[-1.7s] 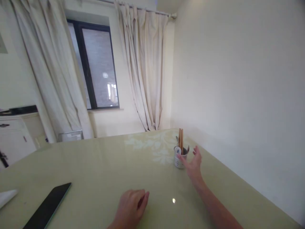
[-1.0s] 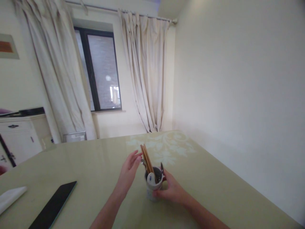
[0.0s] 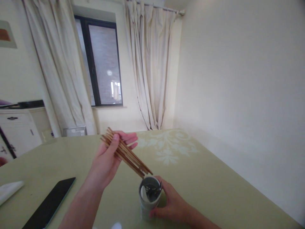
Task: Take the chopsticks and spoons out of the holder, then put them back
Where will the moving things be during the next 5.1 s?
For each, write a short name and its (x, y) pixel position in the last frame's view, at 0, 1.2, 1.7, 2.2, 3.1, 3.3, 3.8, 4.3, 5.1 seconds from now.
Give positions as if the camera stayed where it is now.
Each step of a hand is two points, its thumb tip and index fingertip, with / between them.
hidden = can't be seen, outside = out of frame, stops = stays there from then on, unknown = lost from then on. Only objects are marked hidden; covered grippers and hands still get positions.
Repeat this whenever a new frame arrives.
bunch of wooden chopsticks: (127, 154) (124, 147) (124, 174) (124, 173) (125, 175) (125, 174) (132, 170) stops
long thin metal spoon with small bowl: hidden (145, 173) (145, 173) (145, 173) (145, 173) (145, 173) (145, 173) (151, 158) (132, 160)
left hand: (119, 133)/(125, 137) (127, 149)/(130, 148) (130, 169)/(136, 165) (130, 169)/(137, 165) (141, 173)/(138, 162) (139, 170)/(139, 161) (148, 158)/(147, 164) (141, 147)/(145, 151) (128, 162)/(130, 163)

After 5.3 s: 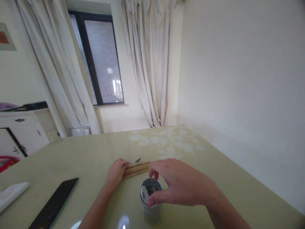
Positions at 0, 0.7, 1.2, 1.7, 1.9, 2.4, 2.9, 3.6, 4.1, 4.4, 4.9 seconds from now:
metal spoon with large oval bowl: hidden (157, 180) (143, 157) (131, 156) (130, 164) stops
white ceramic soup spoon: (145, 194) (145, 194) (145, 194) (145, 194) (145, 194) (148, 194) (142, 154) (123, 159) (121, 165) stops
left hand: (127, 164)/(130, 165) (129, 166)/(132, 167) (142, 153)/(145, 158) (129, 157)/(130, 159) (126, 164)/(128, 166) (127, 165)/(130, 166) (143, 157)/(143, 148) (121, 160)/(122, 162) (117, 164)/(120, 166) (120, 159)/(123, 159) (134, 177)/(136, 175)
right hand: (149, 208)/(153, 183) (157, 175)/(157, 170) (149, 149)/(150, 151) (146, 174)/(142, 170) (147, 197)/(138, 192) (152, 180)/(150, 184) (160, 149)/(154, 146) (152, 163)/(152, 159) (155, 173)/(151, 169) (156, 171)/(153, 171) (154, 171)/(152, 171)

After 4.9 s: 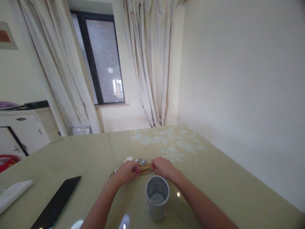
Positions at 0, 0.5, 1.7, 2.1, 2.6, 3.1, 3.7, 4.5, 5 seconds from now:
bunch of wooden chopsticks: (143, 169) (143, 169) (131, 172) (131, 172) (131, 172) (131, 172) (131, 172) (159, 180) (159, 176)
left hand: (136, 176)/(138, 174) (137, 178)/(138, 178) (143, 173)/(146, 173) (142, 163)/(143, 166) (149, 154)/(150, 155) (144, 167)/(145, 169) (141, 173)/(143, 173) (144, 148)/(144, 147) (148, 149)/(150, 151)
right hand: (155, 170)/(153, 170) (156, 172)/(154, 173) (155, 147)/(156, 148) (158, 147)/(160, 157) (150, 149)/(150, 151) (170, 134)/(170, 134) (162, 147)/(163, 156) (152, 148)/(151, 148) (158, 147)/(159, 143)

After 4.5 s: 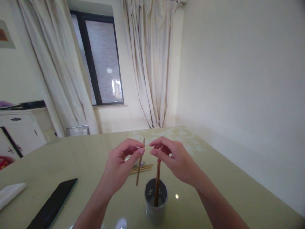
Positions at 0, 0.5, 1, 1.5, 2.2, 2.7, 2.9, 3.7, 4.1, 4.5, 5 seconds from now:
bunch of wooden chopsticks: (158, 181) (158, 178) (159, 177) (159, 176) (158, 179) (158, 176) (158, 176) (159, 177) (158, 178) (158, 190) (158, 178)
left hand: (142, 149)/(143, 148) (147, 150)/(149, 153) (141, 173)/(143, 172) (140, 173)/(142, 173) (145, 151)/(143, 152) (146, 162)/(147, 165) (141, 172)/(143, 172) (138, 173)/(140, 173) (142, 162)/(142, 165) (141, 152)/(140, 153) (142, 162)/(142, 166)
right hand: (151, 149)/(150, 149) (157, 148)/(158, 144) (161, 147)/(163, 158) (161, 152)/(165, 164) (154, 150)/(153, 154) (171, 132)/(170, 138) (167, 137)/(166, 141) (159, 151)/(166, 163) (156, 146)/(164, 158) (137, 165)/(140, 160) (162, 137)/(164, 145)

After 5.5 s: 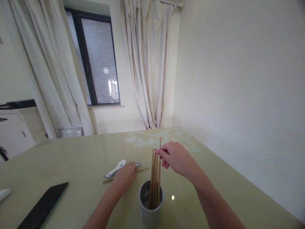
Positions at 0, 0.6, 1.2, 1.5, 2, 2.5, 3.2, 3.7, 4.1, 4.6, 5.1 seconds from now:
long thin metal spoon with small bowl: (137, 165) (137, 165) (137, 165) (137, 165) (137, 165) (137, 165) (137, 165) (134, 169) (132, 154) (152, 160) (156, 165)
metal spoon with large oval bowl: (130, 165) (130, 165) (130, 165) (130, 165) (130, 165) (129, 168) (137, 160) (149, 174) (150, 183) stops
left hand: (133, 173)/(136, 172) (134, 154)/(133, 156) (136, 156)/(137, 159) (124, 166)/(126, 167) (122, 169)/(125, 169) (124, 169)/(125, 171) (141, 158)/(140, 160) (127, 170)/(130, 170) (131, 157)/(131, 159) (151, 160)/(150, 164) (149, 172)/(149, 175)
right hand: (156, 150)/(162, 163) (155, 149)/(163, 164) (166, 134)/(165, 137) (159, 141)/(160, 143) (152, 150)/(153, 158) (153, 150)/(155, 158) (148, 146)/(147, 147) (151, 161)/(151, 166) (150, 152)/(147, 153) (156, 146)/(154, 149) (160, 150)/(155, 152)

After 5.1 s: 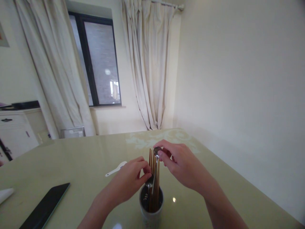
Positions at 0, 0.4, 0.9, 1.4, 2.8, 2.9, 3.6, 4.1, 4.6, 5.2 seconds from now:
grey cylindrical utensil holder: (151, 207) (151, 207) (151, 207) (151, 207) (153, 211) (153, 204) (178, 165) (182, 163) (184, 165) (184, 165)
bunch of wooden chopsticks: (155, 180) (155, 180) (155, 180) (155, 180) (154, 171) (153, 166) (178, 145) (185, 143) (189, 145) (189, 145)
long thin metal spoon with small bowl: (155, 167) (158, 173) (157, 178) (158, 180) (160, 179) (159, 173) (183, 147) (190, 146) (194, 149) (194, 149)
metal spoon with large oval bowl: (149, 184) (145, 187) (145, 187) (145, 187) (147, 186) (147, 182) (173, 150) (179, 148) (182, 149) (182, 149)
white ceramic soup spoon: (117, 169) (120, 169) (121, 169) (135, 150) (157, 204) (157, 194) (182, 159) (186, 156) stops
left hand: (149, 174)/(149, 178) (132, 159)/(131, 165) (119, 170)/(120, 171) (138, 151)/(135, 145) (148, 202)/(138, 169) (152, 205)/(141, 171) (149, 200)/(149, 186) (148, 200)/(149, 189) (146, 199)/(153, 197) outside/(168, 214)
right hand: (160, 152)/(155, 154) (160, 159)/(164, 171) (159, 166)/(162, 174) (147, 152)/(148, 145) (171, 184)/(165, 184) (166, 196)/(158, 178) (174, 162)/(181, 155) (176, 158)/(186, 154) (164, 183)/(167, 165) outside/(138, 205)

